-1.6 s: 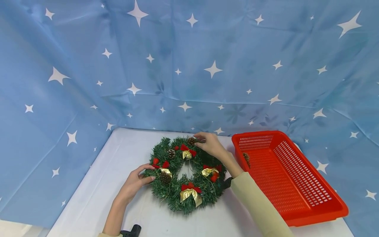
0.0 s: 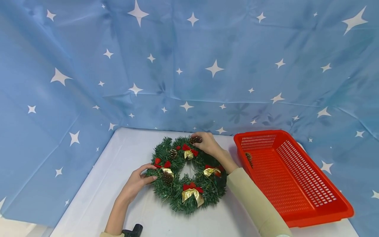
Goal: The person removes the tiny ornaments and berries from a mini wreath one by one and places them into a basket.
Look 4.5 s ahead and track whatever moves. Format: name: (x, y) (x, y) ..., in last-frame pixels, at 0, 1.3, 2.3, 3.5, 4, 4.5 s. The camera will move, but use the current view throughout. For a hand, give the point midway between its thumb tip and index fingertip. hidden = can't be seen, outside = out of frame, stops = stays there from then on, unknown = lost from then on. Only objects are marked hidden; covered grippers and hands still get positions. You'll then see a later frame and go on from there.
brown pine cone: (196, 140) (204, 138) (210, 138) (229, 141) (239, 143) (248, 144)
right hand: (194, 141) (203, 138) (211, 139) (230, 142) (241, 143) (250, 144)

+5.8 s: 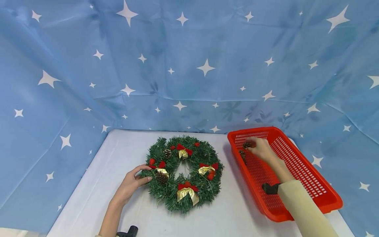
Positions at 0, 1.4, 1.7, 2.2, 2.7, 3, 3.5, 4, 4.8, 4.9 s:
right hand: (249, 145) (248, 148) (249, 148) (250, 146) (249, 145) (247, 145) (245, 145) (238, 147) (225, 152) (223, 153)

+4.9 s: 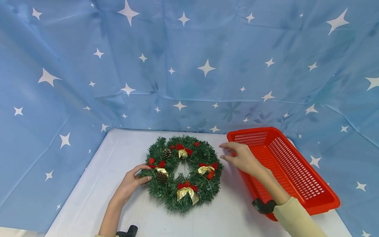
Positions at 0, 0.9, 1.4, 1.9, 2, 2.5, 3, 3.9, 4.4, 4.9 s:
right hand: (223, 153) (207, 160) (196, 165) (188, 170) (186, 170) (179, 172) (171, 174) (163, 177) (160, 178) (159, 178)

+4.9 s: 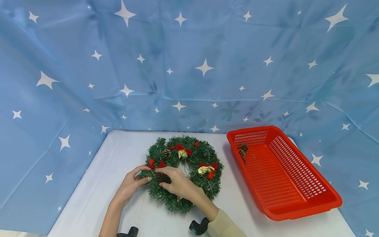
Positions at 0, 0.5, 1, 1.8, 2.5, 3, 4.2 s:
brown pine cone: (162, 177) (162, 177) (163, 177) (169, 171) (185, 162) (195, 158) (213, 151)
right hand: (159, 179) (159, 179) (160, 177) (167, 171) (183, 163) (195, 157) (212, 151)

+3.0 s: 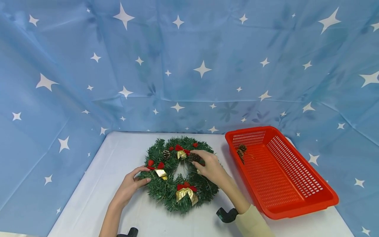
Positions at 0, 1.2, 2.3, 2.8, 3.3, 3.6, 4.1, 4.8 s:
brown pine cone: (194, 158) (211, 152) (228, 147) (238, 144) (244, 144) (248, 144) (250, 146) (252, 151)
right hand: (194, 158) (210, 152) (228, 147) (238, 145) (244, 144) (247, 145) (250, 146) (251, 153)

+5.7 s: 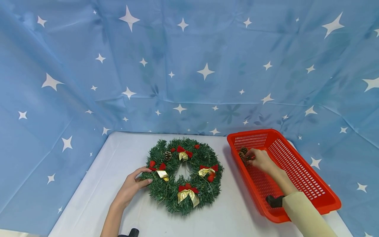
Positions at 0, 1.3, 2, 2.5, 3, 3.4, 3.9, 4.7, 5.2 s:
right hand: (251, 160) (250, 155) (248, 150) (246, 147) (241, 145) (235, 145) (227, 144) (216, 147) (213, 148)

